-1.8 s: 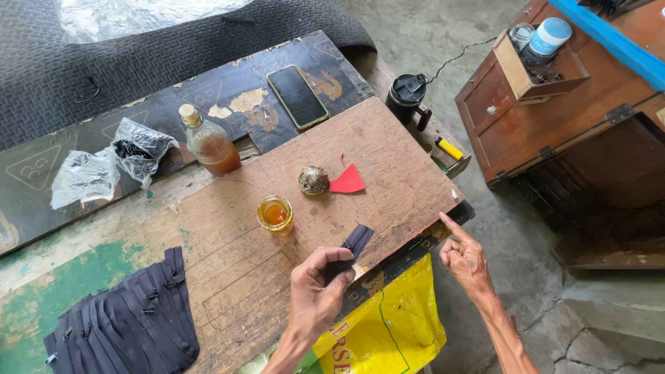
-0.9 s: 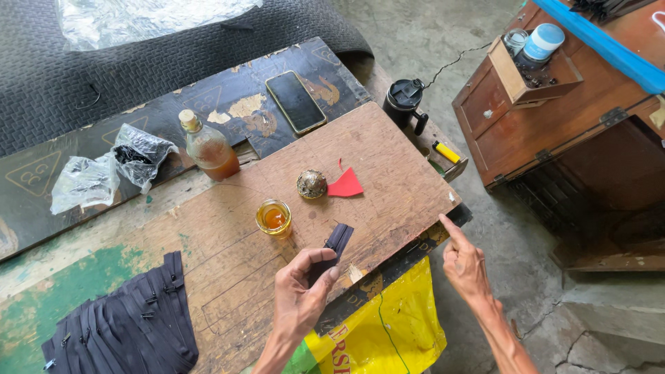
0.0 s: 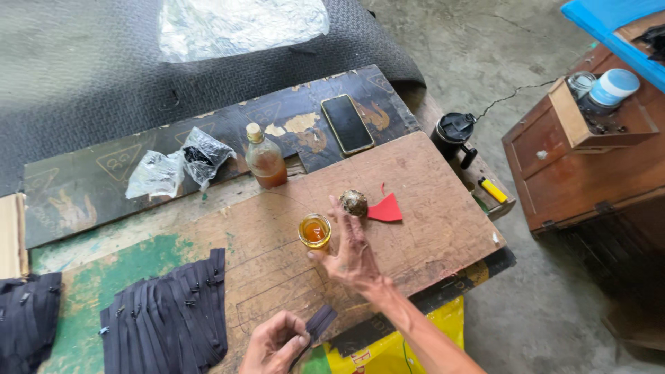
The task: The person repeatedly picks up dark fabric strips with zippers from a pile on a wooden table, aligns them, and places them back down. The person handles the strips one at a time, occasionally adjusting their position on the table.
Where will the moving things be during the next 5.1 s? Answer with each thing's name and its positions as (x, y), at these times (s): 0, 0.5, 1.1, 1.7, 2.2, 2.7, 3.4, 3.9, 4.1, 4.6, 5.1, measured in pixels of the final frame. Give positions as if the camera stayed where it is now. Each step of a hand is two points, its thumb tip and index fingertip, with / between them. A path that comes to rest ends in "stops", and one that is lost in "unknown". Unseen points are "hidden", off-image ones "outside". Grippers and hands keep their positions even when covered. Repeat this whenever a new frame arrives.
dark zipper strip: (312, 330) (327, 304) (448, 273) (463, 260) (466, 258) (464, 257) (436, 269) (436, 269) (436, 269) (434, 272) (429, 271)
small glass jar of amber liquid: (315, 233) (407, 231) (400, 212) stops
left hand: (306, 337)/(304, 333) (322, 309)/(319, 303) (436, 271)/(436, 268) (451, 259)/(449, 258) (454, 258)/(449, 254) (454, 259)/(447, 256) (409, 280)/(400, 277) (405, 283)/(398, 278) (406, 283)/(400, 279) (402, 273)/(390, 263) (396, 281)/(394, 258)
right hand: (310, 255)/(334, 196) (397, 245)/(428, 201) (506, 266)/(519, 249) (492, 272)/(499, 250) (490, 249)/(500, 234) (490, 266)/(490, 246) (477, 259)/(491, 241) (457, 262)/(488, 238) (449, 266)/(486, 238) (411, 291)/(466, 242) (440, 266)/(479, 227)

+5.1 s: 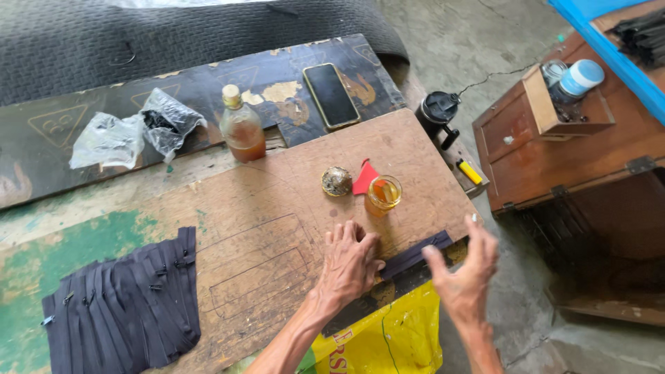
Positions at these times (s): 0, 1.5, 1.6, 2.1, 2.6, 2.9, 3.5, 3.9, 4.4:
right hand: (423, 251)/(464, 213) (428, 213)/(400, 196) (423, 215)/(395, 200) (464, 253)/(453, 239) (454, 268)/(453, 245) (453, 267)/(451, 243) (443, 274)/(437, 249) (431, 280)/(424, 256) (406, 304)/(392, 273)

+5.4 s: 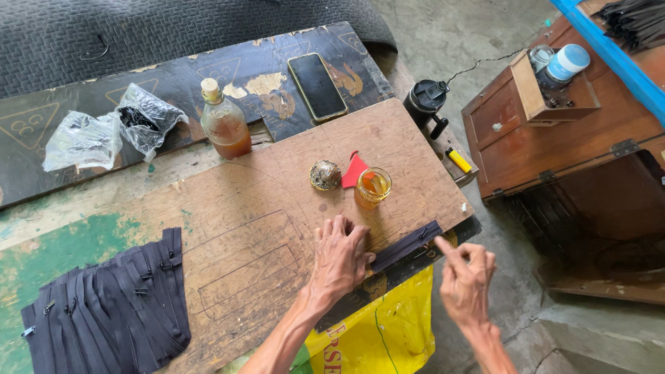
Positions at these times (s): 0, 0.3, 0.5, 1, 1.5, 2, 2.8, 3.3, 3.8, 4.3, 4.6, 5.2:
left hand: (369, 259)/(368, 230) (370, 259)/(368, 231) (369, 259)/(368, 230) (370, 260)/(369, 236) (368, 271)/(370, 262) (382, 274)/(383, 260) (370, 265)/(370, 254) (381, 265)/(379, 258) (385, 269)/(381, 256) (377, 273)/(406, 251) (379, 272)/(410, 258) (378, 275)/(408, 259)
right hand: (447, 262)/(436, 243) (454, 258)/(439, 233) (460, 255)/(445, 236) (425, 276)/(406, 255) (432, 271)/(419, 264) (412, 265)/(389, 227) (420, 238)/(439, 213) (422, 238)/(440, 215) (428, 237)/(449, 212) (441, 233)/(460, 208) (440, 233)/(460, 207) (441, 234)/(457, 213)

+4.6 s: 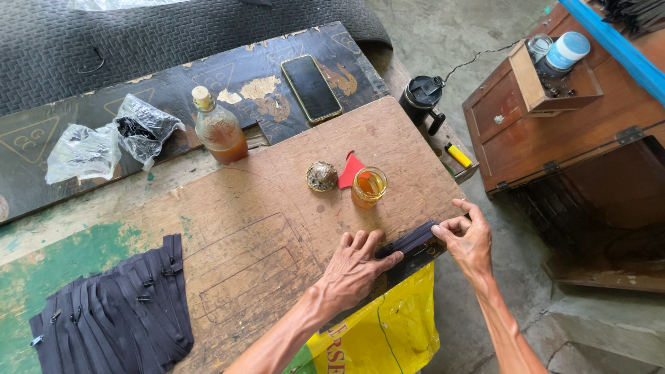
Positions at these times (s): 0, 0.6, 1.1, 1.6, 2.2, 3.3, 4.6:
left hand: (372, 269)/(403, 254) (371, 272)/(401, 254) (374, 272)/(401, 254) (376, 275)/(400, 256) (378, 274)/(401, 256) (372, 272)/(398, 254) (370, 269)/(381, 230)
right hand: (435, 228)/(454, 200) (436, 228)/(450, 207) (407, 244)/(447, 209) (397, 204)/(371, 184) (410, 198)/(380, 182) (457, 249)/(451, 233) (435, 259)/(428, 237)

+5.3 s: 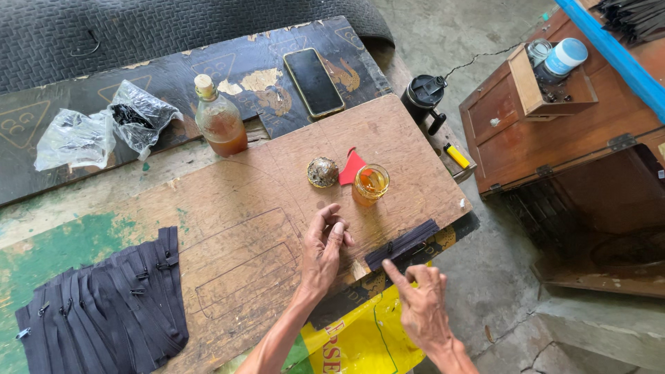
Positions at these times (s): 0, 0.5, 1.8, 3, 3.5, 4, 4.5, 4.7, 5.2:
dark zipper strip: (402, 244) (402, 244) (406, 242) (403, 244) (402, 245) (409, 246) (342, 243) (279, 191) (258, 188)
left hand: (342, 225)/(339, 207) (345, 227)/(342, 209) (389, 252)/(387, 229) (376, 248)/(383, 243) (380, 257)/(384, 251) (387, 267)/(387, 259) (328, 252)/(321, 252) (250, 202)/(246, 202) (226, 197)/(224, 197)
right hand: (404, 285)/(388, 262) (392, 295)/(373, 270) (432, 277)/(421, 265) (433, 269)/(411, 247) (394, 307)/(375, 275) (427, 302)/(420, 278) (455, 284)/(457, 259) (437, 280)/(436, 256) (402, 283)/(397, 261)

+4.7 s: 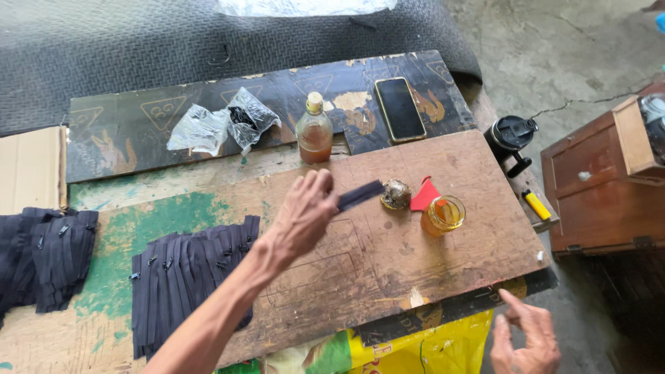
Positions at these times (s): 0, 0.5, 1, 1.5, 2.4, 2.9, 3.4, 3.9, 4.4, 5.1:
dark zipper strip: (350, 198) (330, 193) stops
dark zipper strip: hidden hidden (238, 264) (238, 264) (223, 264) (326, 278) (441, 294) (489, 268) stops
left hand: (328, 202)/(324, 201) (306, 194)/(304, 194) (251, 195)/(246, 206) (231, 238)/(217, 242) (226, 236)/(221, 239) (330, 272)/(331, 266) (442, 296)/(443, 290) (465, 273)/(460, 266) (467, 276)/(458, 271) (451, 281)/(448, 273)
right hand: (502, 321)/(505, 294) (460, 315)/(459, 291) (446, 303)/(443, 279) (417, 298)/(414, 276) (281, 252)/(288, 222) unknown

